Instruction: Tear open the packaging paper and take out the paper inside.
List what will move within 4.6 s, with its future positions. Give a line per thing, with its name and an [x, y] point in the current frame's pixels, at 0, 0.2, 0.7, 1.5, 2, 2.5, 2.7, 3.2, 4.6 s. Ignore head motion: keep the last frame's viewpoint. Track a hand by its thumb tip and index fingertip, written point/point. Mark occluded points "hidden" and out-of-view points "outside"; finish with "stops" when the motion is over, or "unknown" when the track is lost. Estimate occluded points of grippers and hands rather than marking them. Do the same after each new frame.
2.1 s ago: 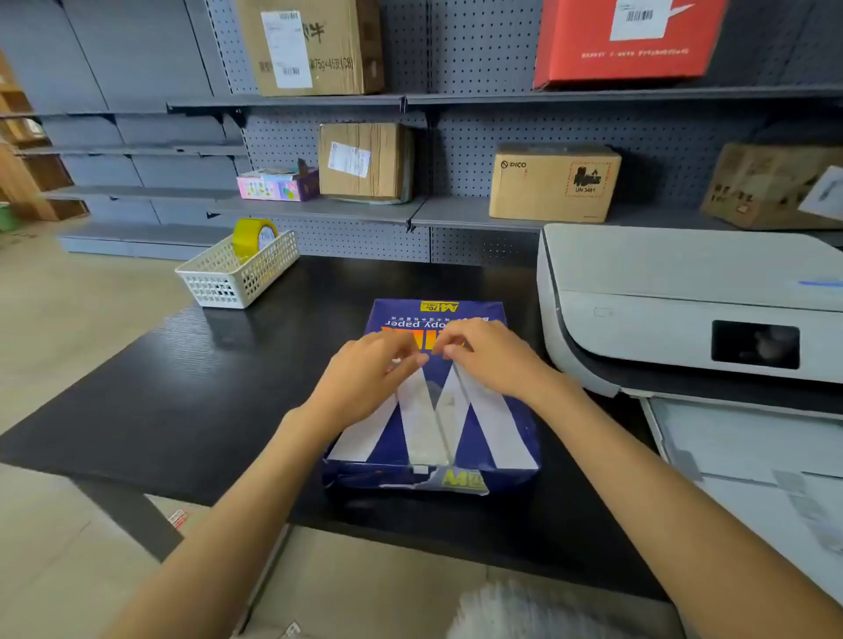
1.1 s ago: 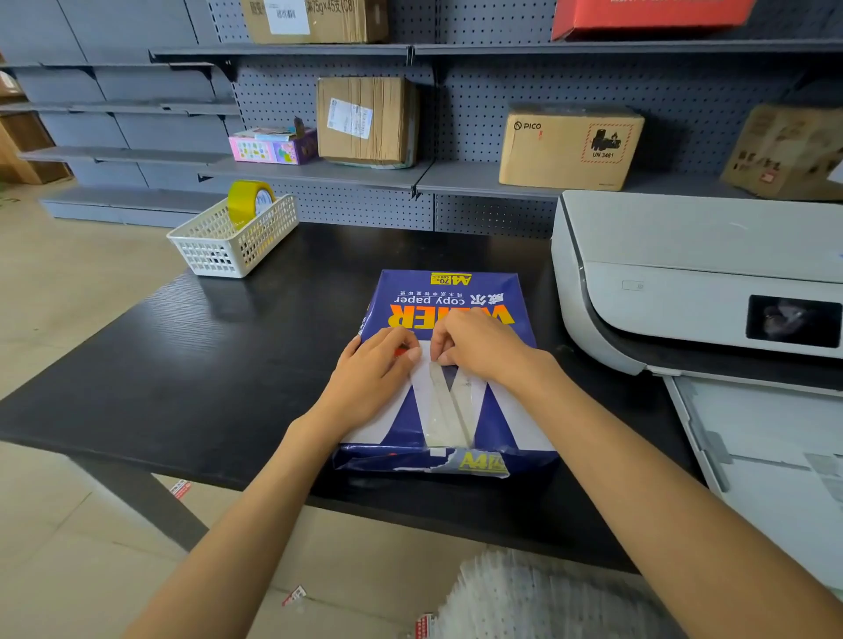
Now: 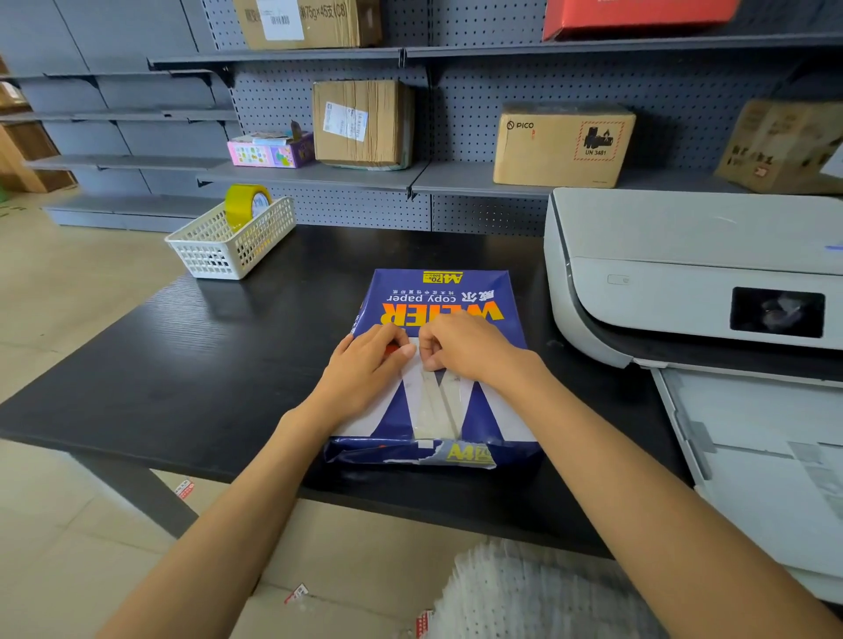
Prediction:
blue copy paper package: [436, 364] [439, 363] [438, 365] [446, 368] [448, 370] [450, 371] [450, 372] [458, 375] [455, 402]
strip of clear tape: [436, 404] [437, 408] [437, 412] [444, 426] [449, 432] [453, 439] [455, 440] [463, 459] [467, 550]
left hand: [408, 341]/[405, 356] [416, 352]/[406, 355] [419, 351]/[408, 353] [421, 354]/[408, 353] [420, 355]/[406, 348] [420, 354]/[408, 349] [421, 353]/[408, 348] [410, 363]/[413, 355] [408, 398]/[414, 378]
right hand: [428, 359]/[427, 362] [430, 366]/[429, 366] [450, 373]/[444, 377] [456, 395]/[450, 380] [463, 414]/[459, 400] [475, 421]/[468, 408] [470, 425]/[466, 404] [480, 446]/[473, 429] [486, 526]/[476, 514]

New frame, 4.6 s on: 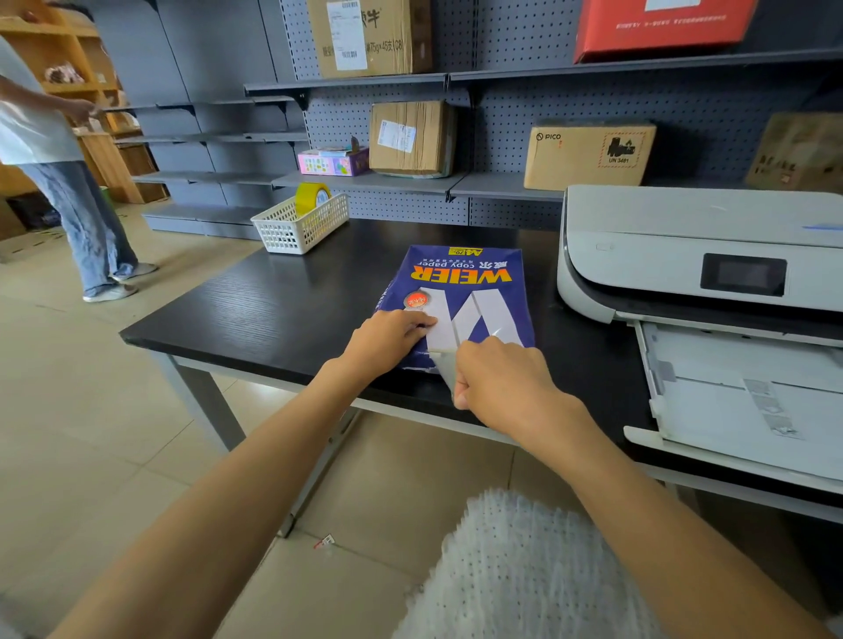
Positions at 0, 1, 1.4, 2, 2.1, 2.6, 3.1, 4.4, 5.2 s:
strip of clear tape: [445, 368] hidden hidden [447, 430] stops
left hand: [424, 323]/[432, 315] [423, 325]/[430, 319] [451, 383]/[453, 383] [425, 398]/[432, 402] [437, 401]/[445, 400] [415, 389]/[421, 384] [371, 337]/[384, 364] [386, 352]/[395, 306] [354, 374]/[371, 353]
right hand: [469, 389]/[462, 379] [434, 414]/[423, 407] [414, 455]/[405, 444] [442, 363]/[437, 362] [458, 351]/[454, 348] [479, 377]/[464, 337] [483, 347]/[475, 334] [489, 373]/[496, 346] [529, 376]/[515, 347]

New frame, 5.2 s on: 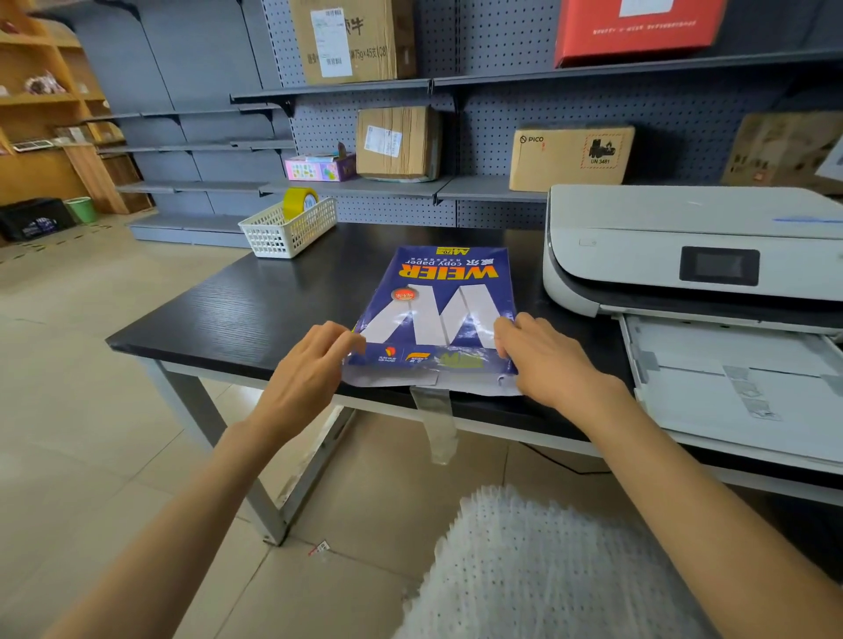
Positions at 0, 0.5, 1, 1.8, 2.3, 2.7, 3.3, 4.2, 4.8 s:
white paper sheets: hidden hidden [436, 349] [437, 349] [441, 349] [438, 358] [432, 380] [437, 387] [436, 396]
left hand: [345, 373]/[361, 350] [372, 363]/[391, 347] [417, 350]/[418, 343] [418, 348]/[418, 342] [422, 353]/[423, 344] [429, 368]/[435, 356] [421, 400]/[436, 378] [413, 416]/[434, 374] [399, 432]/[424, 390]
right hand: [516, 368]/[503, 341] [483, 361]/[437, 338] [449, 343]/[447, 331] [452, 331]/[449, 331] [454, 346]/[455, 340] [453, 370]/[452, 358] [463, 409]/[459, 406] [492, 387]/[483, 370] [504, 374]/[494, 371]

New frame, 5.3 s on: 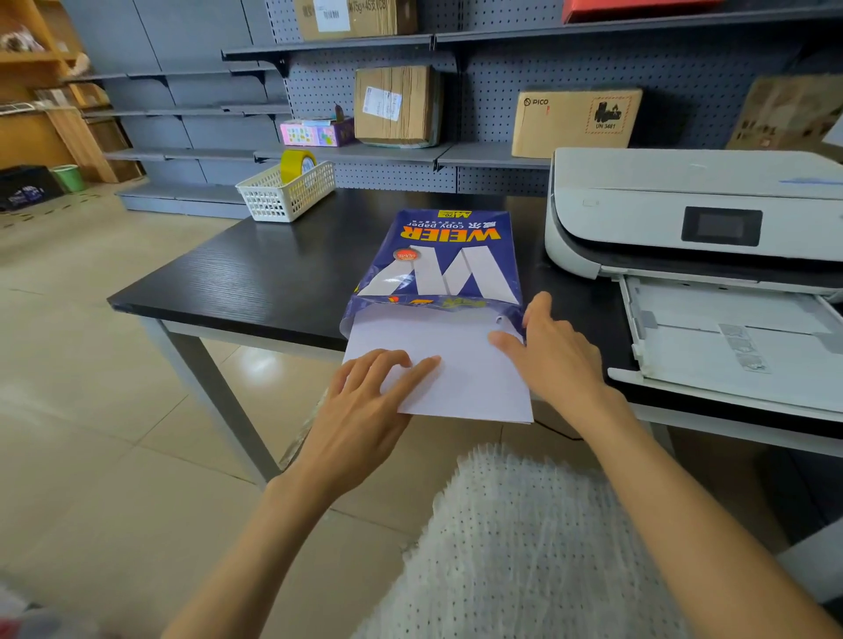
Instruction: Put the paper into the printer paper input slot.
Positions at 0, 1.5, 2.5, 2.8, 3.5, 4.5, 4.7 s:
white paper sheets: [439, 361] [438, 372] [424, 417] [422, 445] [469, 397] [784, 408] [811, 416]
left hand: [412, 407]/[429, 355] [389, 331]/[364, 368] [381, 343]/[375, 373] [394, 343]/[382, 375] [423, 297]/[408, 318] [663, 335]/[637, 356] [688, 351]/[755, 340]
right hand: [495, 328]/[534, 312] [501, 348]/[536, 372] [500, 349]/[550, 373] [488, 357]/[554, 383] [539, 315]/[618, 381] outside outside

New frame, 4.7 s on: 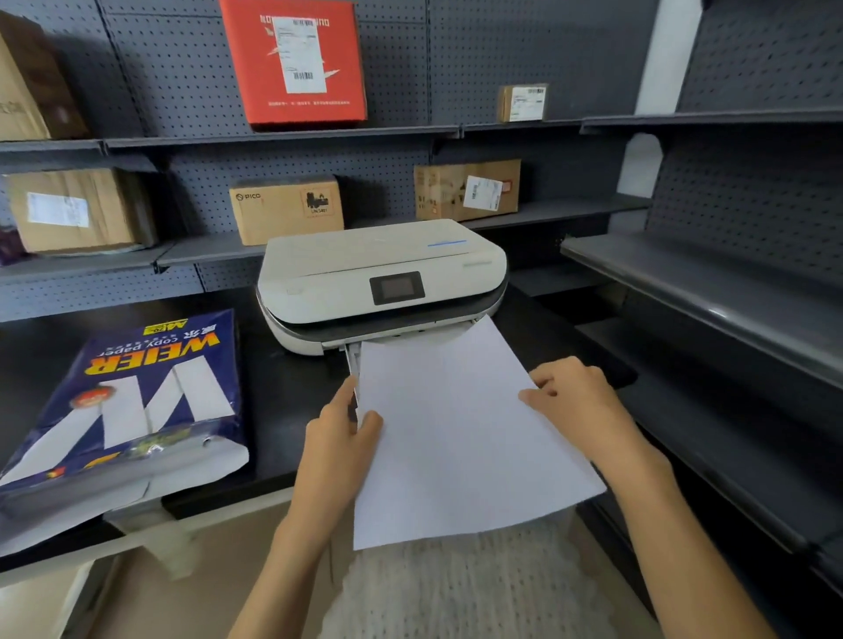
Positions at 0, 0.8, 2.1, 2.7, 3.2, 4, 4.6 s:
white paper sheets: [458, 430] [466, 434] [460, 408] [463, 409] [455, 398] [451, 385] [444, 381]
left hand: [371, 413]/[401, 391] [380, 412]/[376, 388] [380, 388]/[376, 369] [386, 395]/[383, 379] [382, 385]/[378, 371] [379, 368]/[374, 356] [380, 360]/[376, 345]
right hand: [529, 391]/[543, 403] [541, 389]/[548, 406] [545, 378]/[544, 375] [548, 374]/[551, 368] [537, 369]/[534, 367] [498, 343]/[492, 339] [492, 335]/[486, 332]

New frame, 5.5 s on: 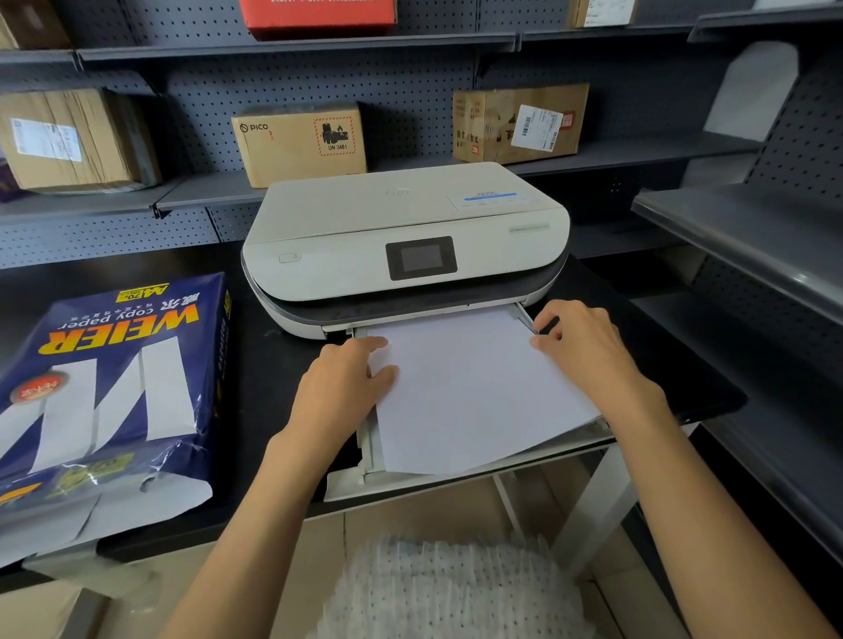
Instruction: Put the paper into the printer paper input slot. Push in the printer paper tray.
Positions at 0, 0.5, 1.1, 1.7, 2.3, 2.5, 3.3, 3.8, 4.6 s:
left hand: [393, 359]/[385, 328] [388, 345]/[389, 327] [411, 340]/[388, 346] [466, 442]/[473, 404] [462, 440]/[468, 398] [460, 438]/[466, 396] [445, 423]/[458, 385] [374, 357]/[355, 359] [356, 357]/[341, 374]
right hand: [535, 336]/[539, 328] [528, 325]/[534, 315] [506, 340]/[508, 318] [486, 436]/[472, 414] [473, 435]/[467, 412] [467, 435]/[462, 415] [476, 383]/[472, 380] [544, 326]/[551, 326] [558, 326]/[553, 339]

